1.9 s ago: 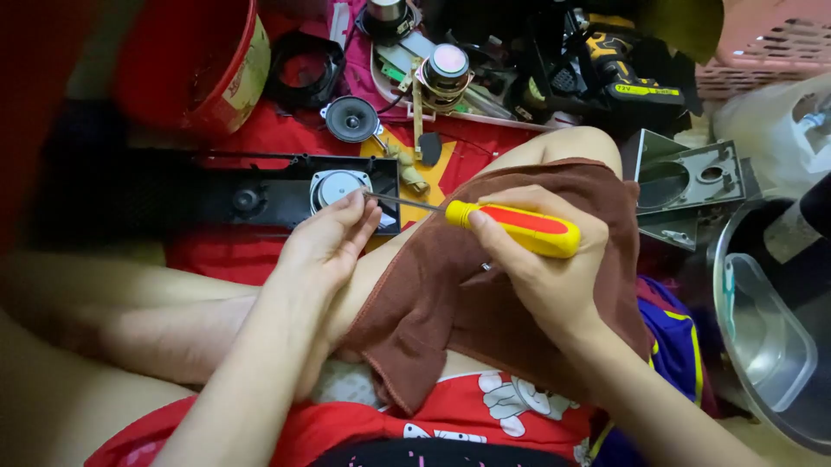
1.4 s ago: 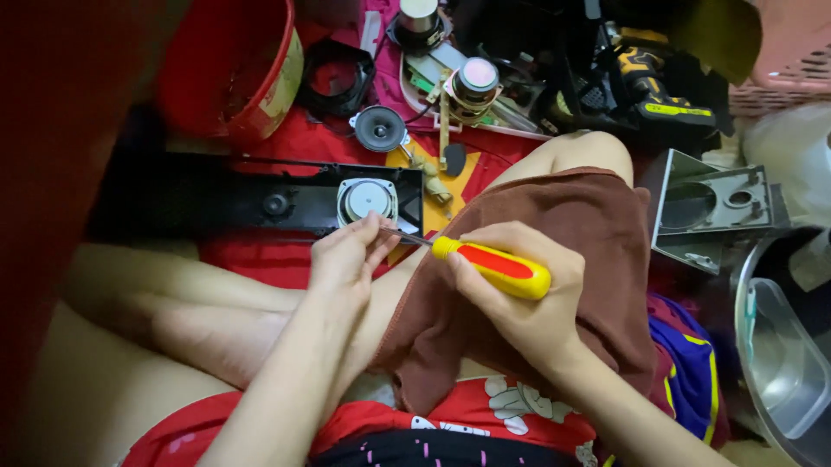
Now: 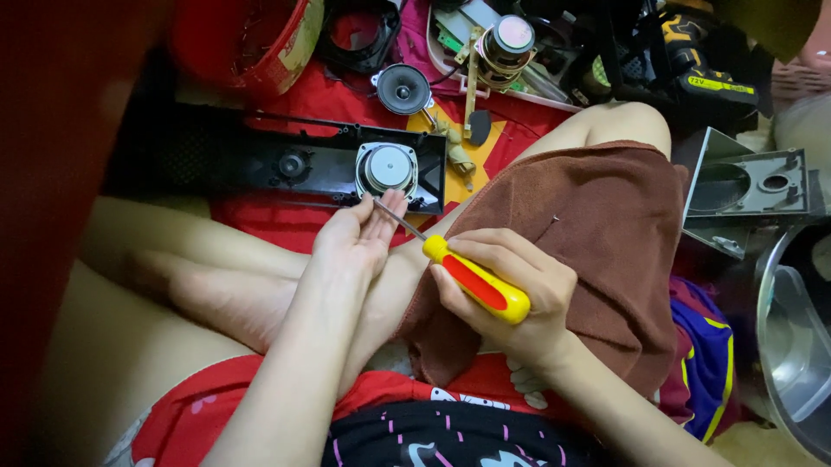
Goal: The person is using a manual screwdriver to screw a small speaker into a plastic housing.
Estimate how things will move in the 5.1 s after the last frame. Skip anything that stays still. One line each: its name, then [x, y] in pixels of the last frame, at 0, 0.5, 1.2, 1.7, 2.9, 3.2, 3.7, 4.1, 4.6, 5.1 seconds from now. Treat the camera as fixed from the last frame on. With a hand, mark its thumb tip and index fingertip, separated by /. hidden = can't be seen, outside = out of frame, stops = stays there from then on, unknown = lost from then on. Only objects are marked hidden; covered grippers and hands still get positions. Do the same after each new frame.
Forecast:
yellow and red screwdriver: [461, 269] [456, 259] [450, 248] [445, 232] [437, 223] [435, 222] [411, 229] [415, 226] [419, 230] [446, 233]
left hand: [365, 195]/[375, 197] [358, 201]/[365, 203] [361, 200]/[369, 199] [373, 207]/[371, 196] [344, 210]/[326, 201] [340, 210]/[328, 192] [343, 209]/[348, 193] [346, 208]/[345, 195] [346, 211]/[345, 193] [364, 213]/[351, 187]
right hand: [440, 269]/[449, 252] [431, 260]/[443, 242] [428, 244]/[437, 228] [425, 232]/[431, 213] [417, 225]/[423, 204] [413, 222]/[419, 204] [384, 235]/[394, 212] [392, 230]/[399, 213] [396, 237]/[403, 216] [423, 231]/[425, 217]

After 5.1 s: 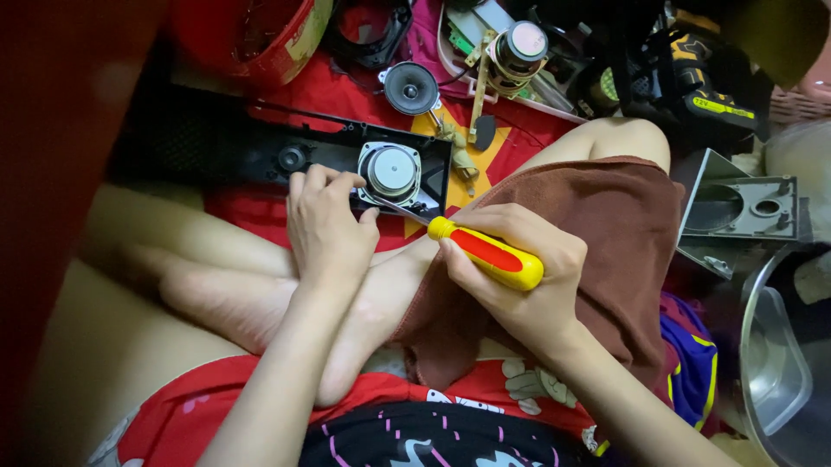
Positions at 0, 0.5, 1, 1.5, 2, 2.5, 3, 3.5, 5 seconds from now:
yellow and red screwdriver: [470, 245] [502, 241] [449, 219] [473, 219] [453, 217] [462, 216] [480, 216] [484, 212] [521, 228]
left hand: [373, 215]/[361, 189] [361, 222]/[346, 186] [360, 205]/[355, 194] [357, 217]/[349, 186] [353, 206]/[352, 195] [356, 213]/[348, 194] [370, 199]/[355, 184] [366, 190]/[364, 188] [372, 226]/[382, 209]
right hand: [446, 242]/[450, 229] [476, 237]/[488, 226] [429, 221]/[438, 208] [452, 218]/[461, 203] [431, 218]/[440, 204] [440, 213]/[449, 198] [460, 212]/[469, 198] [465, 207]/[475, 196] [498, 217]/[510, 212]

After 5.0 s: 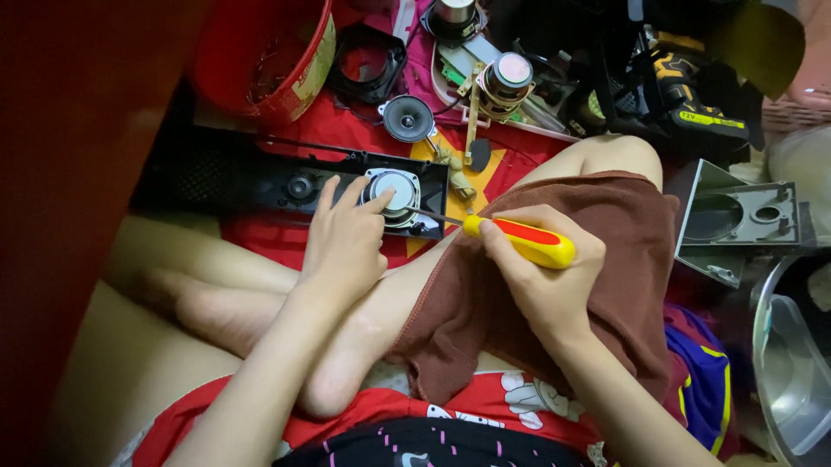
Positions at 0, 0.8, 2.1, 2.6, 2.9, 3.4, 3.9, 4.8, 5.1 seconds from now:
yellow and red screwdriver: [504, 236] [548, 239] [537, 245] [505, 241] [479, 248] [479, 253] [488, 252] stops
small metal screw: hidden [391, 214] [369, 221] [380, 222] [371, 218] [370, 225] [365, 222] [362, 221] [358, 220]
left hand: [374, 244]/[383, 228] [390, 216]/[369, 208] [360, 223]/[364, 213] [373, 219]/[368, 214] [364, 212]/[367, 212] [365, 208]/[360, 219] [360, 218]/[360, 212] [355, 215]/[359, 208] [339, 207]/[358, 204]
right hand: [482, 227]/[492, 221] [527, 222]/[532, 231] [529, 238]/[522, 231] [484, 226]/[493, 221] [455, 234]/[463, 229] [454, 236]/[462, 234] [466, 237]/[477, 233] stops

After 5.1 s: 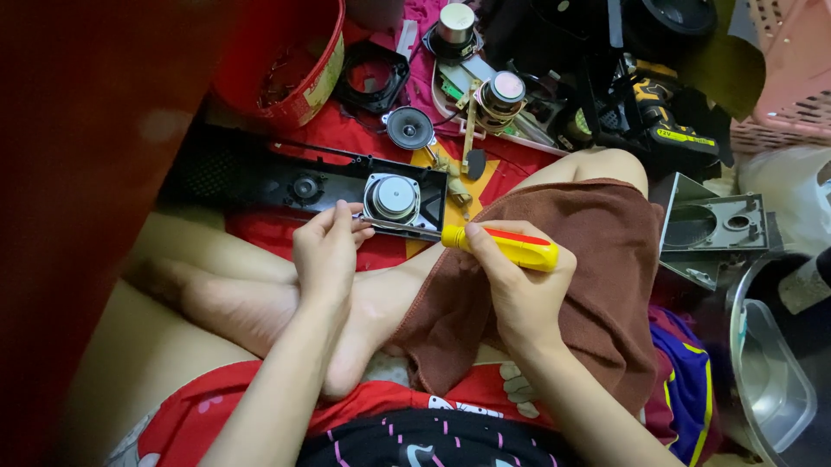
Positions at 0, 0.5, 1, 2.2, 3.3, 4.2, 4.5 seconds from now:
yellow and red screwdriver: [483, 243] [482, 244] [458, 232] [458, 236] [446, 233] [512, 230] [536, 225]
left hand: [342, 202]/[360, 202] [335, 203]/[333, 217] [324, 201]/[319, 206] [335, 217]/[331, 208] [340, 226]/[346, 219] [361, 223]/[352, 205] [367, 213]/[357, 206]
right hand: [462, 228]/[473, 224] [461, 232]/[470, 229] [442, 219]/[450, 217] [442, 225]/[453, 221] [424, 228]/[437, 220] [494, 215]/[504, 214] [522, 209]/[534, 209]

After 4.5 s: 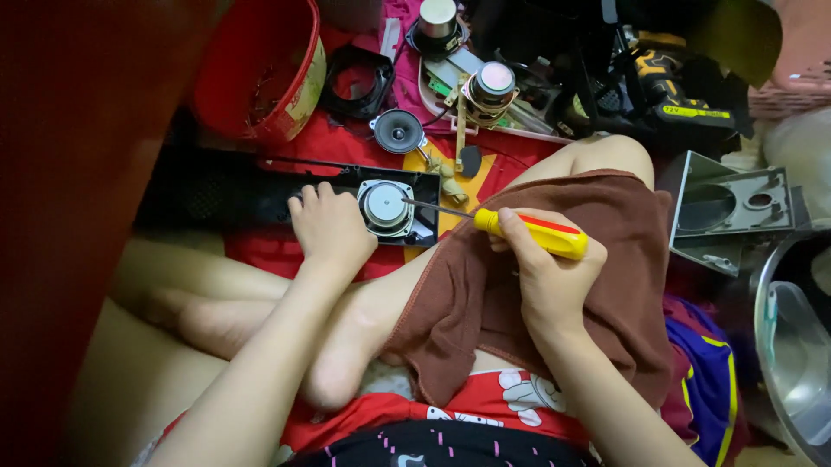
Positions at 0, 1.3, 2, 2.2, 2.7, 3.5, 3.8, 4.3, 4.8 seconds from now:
yellow and red screwdriver: [513, 228] [520, 226] [527, 229] [529, 229] [487, 234] [540, 244] [532, 207] [522, 220] [522, 220]
long black plastic housing: [280, 195] [285, 203] [319, 203] [319, 203] [275, 205] [302, 193] [306, 223] [304, 230] [307, 231]
small silver square-framed speaker: [386, 206] [386, 206] [386, 206] [386, 206] [386, 206] [420, 154] [446, 200] [469, 210] [472, 211]
left hand: [356, 224]/[347, 218] [349, 230]/[353, 226] [322, 150]/[318, 150] [301, 104]/[276, 61] [343, 272]/[332, 159] [379, 226]/[357, 116] [382, 244]/[394, 147] [401, 251]/[416, 156] [404, 255]/[421, 155]
right hand: [496, 213]/[509, 212] [510, 206]/[520, 209] [520, 210]/[528, 216] [513, 215]/[524, 210] [460, 224]/[458, 203] [505, 213]/[507, 200] [467, 205]/[508, 166] [464, 240]/[498, 186] [468, 242]/[501, 187]

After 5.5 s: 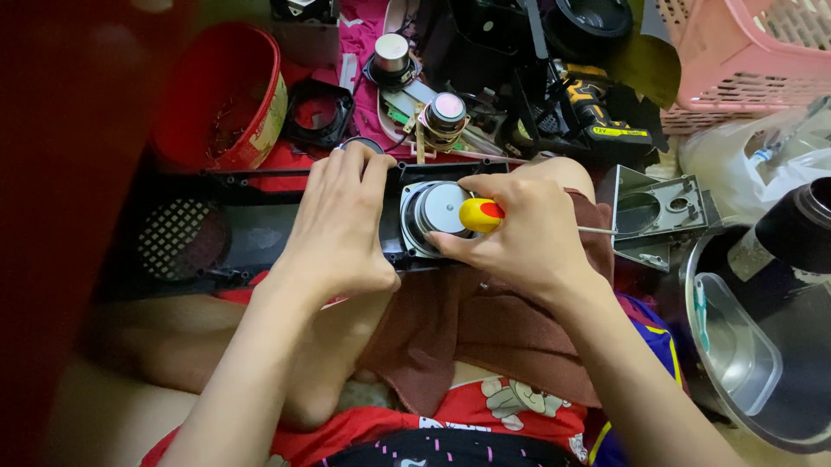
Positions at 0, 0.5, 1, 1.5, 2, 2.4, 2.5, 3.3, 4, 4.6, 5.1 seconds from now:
yellow and red screwdriver: [487, 215] [487, 216] [487, 217] [489, 219] [490, 221] [489, 223] [490, 223] [491, 222] [492, 222] [570, 221] [564, 220]
left hand: [382, 263]/[389, 162] [379, 255]/[391, 162] [378, 255]/[392, 166] [378, 253]/[394, 168] [380, 259]/[394, 169] [378, 258]/[395, 176] [379, 258]/[396, 175] [383, 261]/[396, 174] [381, 261]/[395, 174] [369, 258]/[386, 166] [366, 257]/[382, 166]
right hand: [439, 236]/[464, 186] [439, 237]/[465, 186] [439, 239]/[465, 186] [439, 242]/[465, 191] [440, 242]/[465, 195] [442, 243]/[466, 194] [440, 244]/[468, 194] [444, 243]/[467, 193] [442, 243]/[465, 192] [534, 215]/[538, 198] [537, 213]/[538, 199]

